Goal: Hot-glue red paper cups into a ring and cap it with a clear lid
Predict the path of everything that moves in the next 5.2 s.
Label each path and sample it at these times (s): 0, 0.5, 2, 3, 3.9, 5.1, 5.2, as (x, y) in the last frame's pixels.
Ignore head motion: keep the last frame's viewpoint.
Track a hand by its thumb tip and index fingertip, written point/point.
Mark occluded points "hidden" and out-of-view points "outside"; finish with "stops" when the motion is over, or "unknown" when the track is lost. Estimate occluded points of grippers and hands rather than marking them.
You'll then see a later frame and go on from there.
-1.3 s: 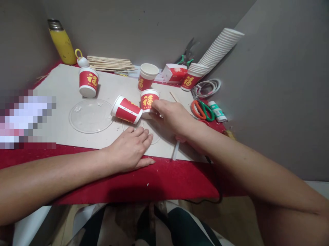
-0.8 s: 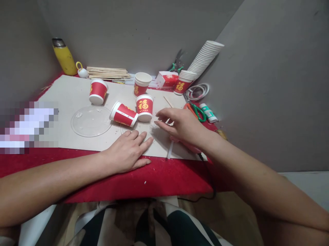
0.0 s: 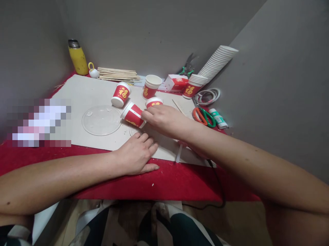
red paper cup: (121, 95) (125, 95) (63, 92) (63, 92) (63, 92) (68, 92) (60, 83)
red paper cup: (152, 86) (152, 86) (152, 86) (152, 86) (151, 85) (166, 85) (166, 85)
left hand: (159, 167)/(154, 147) (159, 167)/(157, 144) (158, 166)/(156, 144) (158, 166)/(156, 144) (156, 160)/(159, 142) (66, 82)/(57, 77) (55, 76)/(47, 69)
right hand: (149, 119)/(144, 119) (132, 115)/(125, 109) (148, 119)/(146, 118) (142, 115)/(141, 114) (156, 86)/(152, 81) (191, 132)/(181, 126) (191, 136)/(181, 129)

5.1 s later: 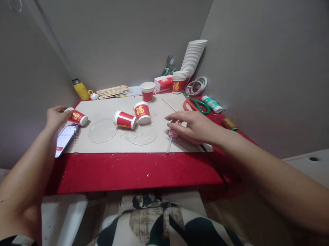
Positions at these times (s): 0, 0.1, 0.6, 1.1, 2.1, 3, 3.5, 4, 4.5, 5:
red paper cup: (77, 117) (71, 113) (146, 139) (174, 111) (156, 119) stops
left hand: (75, 110)/(69, 109) (67, 109)/(62, 106) (138, 132)/(138, 111) (146, 136)/(146, 137) (150, 140)/(147, 143) (147, 140)/(148, 143) (132, 97)/(132, 89) (140, 105)/(132, 107) (136, 104)/(133, 107) (139, 104)/(140, 101)
right hand: (169, 125)/(163, 122) (169, 128)/(163, 124) (161, 138)/(157, 100) (178, 117)/(179, 119) (161, 115)/(162, 118) (158, 121)/(144, 118) (154, 123)/(143, 118) (154, 123)/(146, 118) (154, 124)/(145, 117) (155, 124)/(146, 114)

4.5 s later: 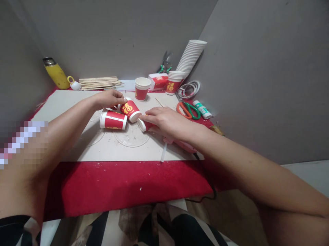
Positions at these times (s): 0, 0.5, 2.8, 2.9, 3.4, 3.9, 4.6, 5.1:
red paper cup: (148, 124) (150, 123) (153, 118) stops
pink hot glue gun: (178, 143) (178, 143) (246, 132) (233, 142) (151, 141) (146, 140) (146, 142) (145, 147)
left hand: (128, 103)/(124, 106) (134, 103)/(134, 100) (127, 146)/(127, 150) (129, 148)/(128, 151) (119, 144)/(118, 147) (118, 142)/(121, 143) stops
right hand: (148, 128)/(138, 119) (150, 129)/(141, 116) (225, 143)/(213, 138) (208, 150)/(195, 141) (144, 148)/(134, 137) (141, 146)/(133, 137) (141, 149)/(133, 140) (140, 153)/(132, 145)

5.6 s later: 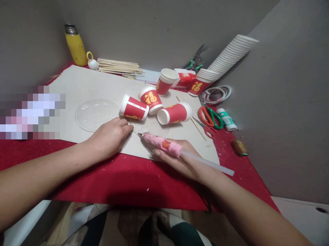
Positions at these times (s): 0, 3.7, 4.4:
red paper cup: (167, 81) (167, 81) (170, 73)
pink hot glue gun: (163, 144) hidden (213, 145)
left hand: (129, 133)/(130, 134) (138, 124)/(143, 120) (169, 76)/(166, 78)

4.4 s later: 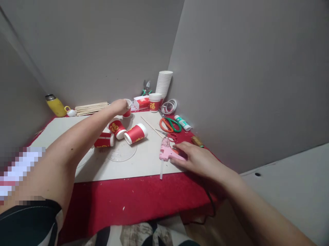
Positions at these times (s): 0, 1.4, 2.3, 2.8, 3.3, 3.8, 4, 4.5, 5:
red paper cup: (127, 109) (87, 167) (104, 161) (107, 161) (107, 162) (107, 163) (107, 165) (102, 167) (102, 167)
red paper cup: (155, 105) (152, 113) (154, 115) stops
left hand: (128, 110)/(127, 112) (87, 171)/(90, 161) (106, 164)/(106, 163) (89, 164)/(90, 170) (101, 161)/(108, 151) (99, 167)/(108, 155) (98, 170)/(107, 156) (91, 173)/(101, 159) (87, 134)/(89, 136)
right hand: (172, 156)/(173, 150) (147, 120)/(148, 107) (118, 148)/(118, 150) (121, 148)/(121, 149) (120, 151)/(115, 147) (120, 152)/(115, 148) (119, 154)/(114, 148) (126, 152)/(123, 147) (135, 155)/(134, 155)

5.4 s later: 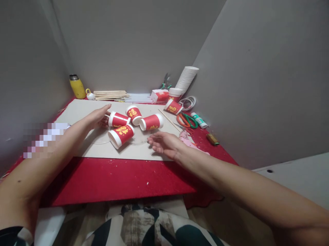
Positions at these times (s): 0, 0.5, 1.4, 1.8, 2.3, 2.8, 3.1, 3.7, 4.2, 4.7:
red paper cup: (119, 121) (118, 118) (124, 119) stops
red paper cup: (121, 135) (117, 133) (129, 159) (129, 159) (121, 163) (148, 143) (133, 133) (115, 127) (108, 126) (103, 126)
pink hot glue gun: (188, 140) (188, 140) (188, 140) (188, 140) (188, 140) (188, 140) (188, 140) (204, 140) (156, 136) (145, 136)
left hand: (113, 105)/(113, 114) (104, 100)/(107, 110) (118, 134)/(118, 133) (126, 147)/(126, 141) (122, 138)/(124, 139) (133, 148)/(132, 154) (123, 136)/(124, 139) (112, 130)/(113, 129) (109, 128)/(110, 131) (108, 128)/(110, 133)
right hand: (152, 135)/(150, 135) (145, 129)/(143, 131) (149, 132)/(146, 134) (144, 183)/(143, 145) (127, 183)/(128, 138) (138, 153)/(158, 121) (170, 151)/(172, 130) (206, 146)/(206, 136) (151, 141)/(154, 150) (141, 140)/(139, 140)

